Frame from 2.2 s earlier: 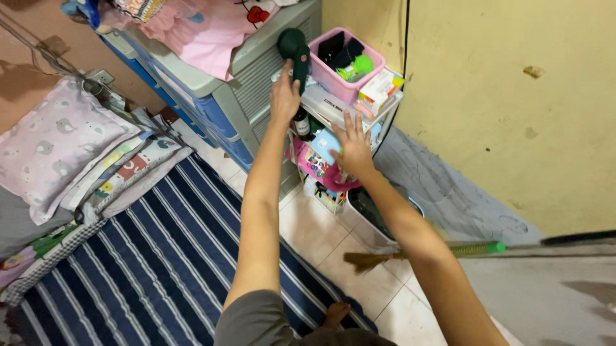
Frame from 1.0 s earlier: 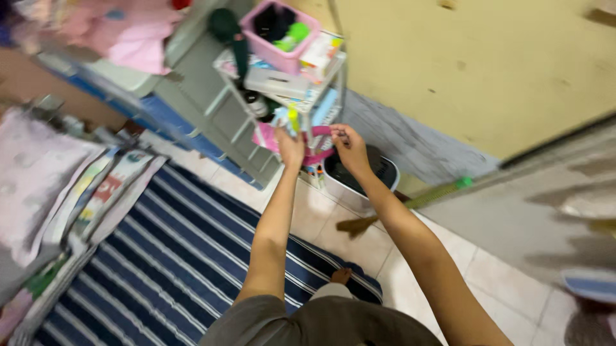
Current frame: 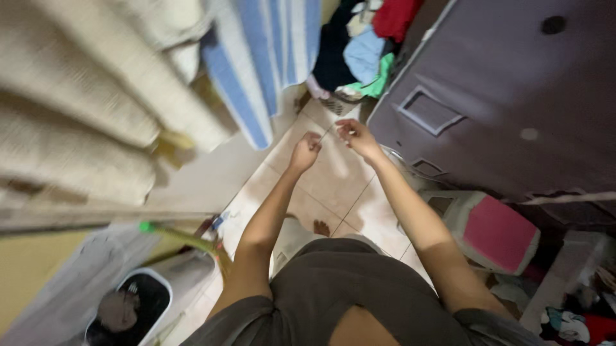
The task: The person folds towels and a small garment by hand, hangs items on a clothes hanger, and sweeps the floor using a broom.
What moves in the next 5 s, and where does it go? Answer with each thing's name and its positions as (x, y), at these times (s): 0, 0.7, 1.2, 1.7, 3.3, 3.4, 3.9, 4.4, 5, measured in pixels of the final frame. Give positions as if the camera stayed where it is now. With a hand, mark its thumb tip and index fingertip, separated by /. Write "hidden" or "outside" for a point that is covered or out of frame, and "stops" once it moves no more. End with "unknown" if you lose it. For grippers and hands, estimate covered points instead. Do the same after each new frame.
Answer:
yellow and white striped towel: hidden outside (355, 2) outside outside outside (343, 89) (343, 163) (340, 224)
red garment: (395, 16) (395, 16) (395, 16) outside outside stops
left hand: (317, 147)/(316, 139) (382, 49)/(382, 47) (386, 11)/(378, 17) outside outside outside (312, 81)/(314, 68) (303, 160)/(295, 156) (297, 283)/(293, 297)
right hand: (339, 133)/(336, 126) (390, 62)/(392, 55) (384, 80)/(382, 77) (388, 35)/(375, 43) outside outside (331, 76)/(309, 76) (304, 156)/(297, 152) (317, 188)/(311, 191)

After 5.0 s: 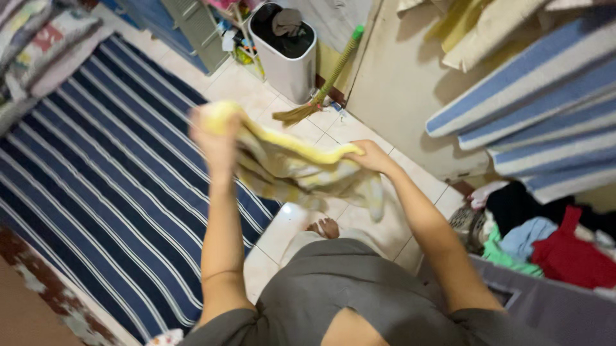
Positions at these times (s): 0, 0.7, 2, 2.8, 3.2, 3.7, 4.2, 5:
yellow and white striped towel: (296, 168) (239, 194) (299, 149) (252, 171) (258, 192) (301, 153) (336, 99) (264, 182)
left hand: (236, 115)/(223, 111) (145, 166)/(142, 165) (209, 191)/(206, 190) (254, 142)/(247, 151) (261, 152)/(244, 162) (264, 179)/(268, 161) (235, 207)/(220, 188) (205, 173)/(203, 177)
right hand: (344, 156)/(341, 151) (323, 157)/(322, 152) (293, 107)/(294, 98) (272, 135)/(275, 119) (261, 147)/(254, 118) (312, 86)/(304, 78) outside (282, 121)/(281, 122)

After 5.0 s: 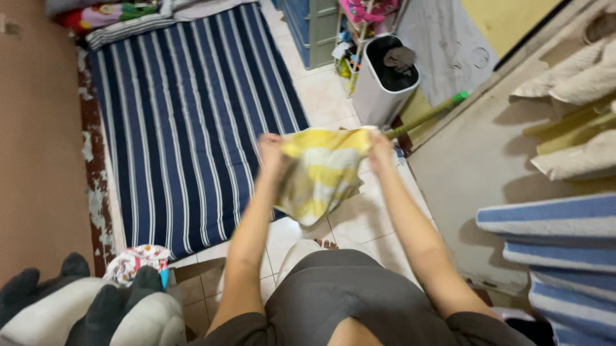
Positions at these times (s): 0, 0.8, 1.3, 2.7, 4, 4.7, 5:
yellow and white striped towel: (322, 171) (308, 166) (263, 124) (241, 66) (262, 132) (243, 152) (190, 187)
left hand: (282, 137)/(278, 138) (263, 157)/(268, 136) (180, 97)/(181, 101) (190, 87)/(190, 81) (249, 152)/(243, 160) (239, 174)/(233, 171) (198, 231)/(184, 230)
right hand: (368, 128)/(366, 129) (340, 108)/(337, 101) (338, 64)/(343, 59) (286, 54)/(285, 49) (281, 130)/(294, 133) (268, 146)/(265, 143) (225, 168)/(216, 162)

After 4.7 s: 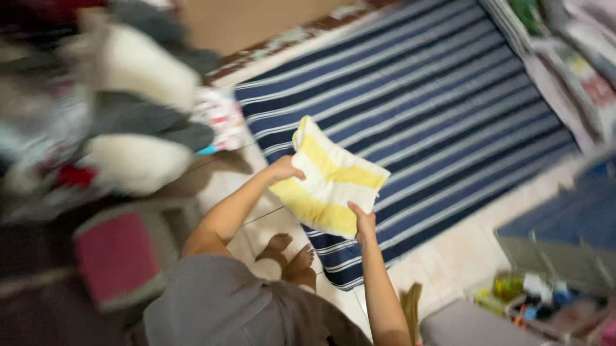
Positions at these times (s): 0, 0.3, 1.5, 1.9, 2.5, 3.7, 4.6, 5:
yellow and white striped towel: (329, 180) (254, 138) (53, 100) (150, 98) stops
left hand: (304, 179)/(306, 169) (199, 165)/(200, 146) (100, 122)/(47, 105) (68, 339)/outside outside outside outside outside
right hand: (349, 204)/(353, 197) (293, 172)/(300, 155) (159, 153)/(158, 138) (88, 298)/(80, 292) outside outside outside outside

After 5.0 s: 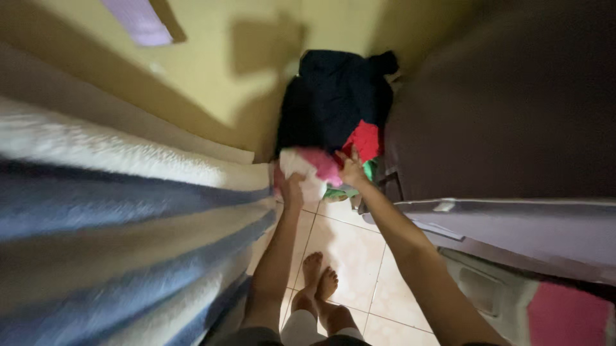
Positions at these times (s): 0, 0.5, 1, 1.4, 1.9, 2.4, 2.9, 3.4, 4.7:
pink and white clothes bundle: (308, 170) (370, 51) (382, 122) hidden hidden hidden hidden hidden hidden
left hand: (305, 153)/(296, 148) (365, 104)/(343, 82) (435, 315)/(454, 299) outside outside outside outside outside outside
right hand: (335, 169)/(337, 150) (375, 162)/(387, 144) outside outside outside outside outside outside outside

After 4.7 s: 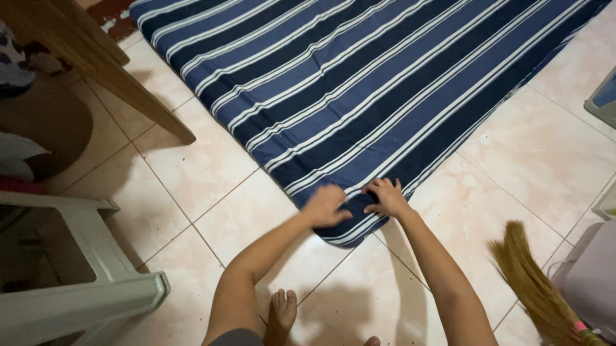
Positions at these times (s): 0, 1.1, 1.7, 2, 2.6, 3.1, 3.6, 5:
mattress with blue striped sheet: (337, 86) (363, 92) (326, 81) (316, 77) (317, 78) (325, 65) (317, 68) (324, 80)
left hand: (350, 217)/(343, 205) (277, 169)/(276, 175) (297, 182)/(311, 176) (310, 203)/(325, 194) (338, 183)/(345, 179) (335, 183)/(346, 179) (336, 183)/(350, 180) (356, 213)/(353, 183)
right hand: (367, 213)/(365, 194) (346, 229)/(350, 225) (370, 219)/(360, 211) (373, 197)/(353, 190) (351, 216)/(351, 212) (401, 183)/(389, 176) (383, 151)/(366, 141) (389, 229)/(388, 228)

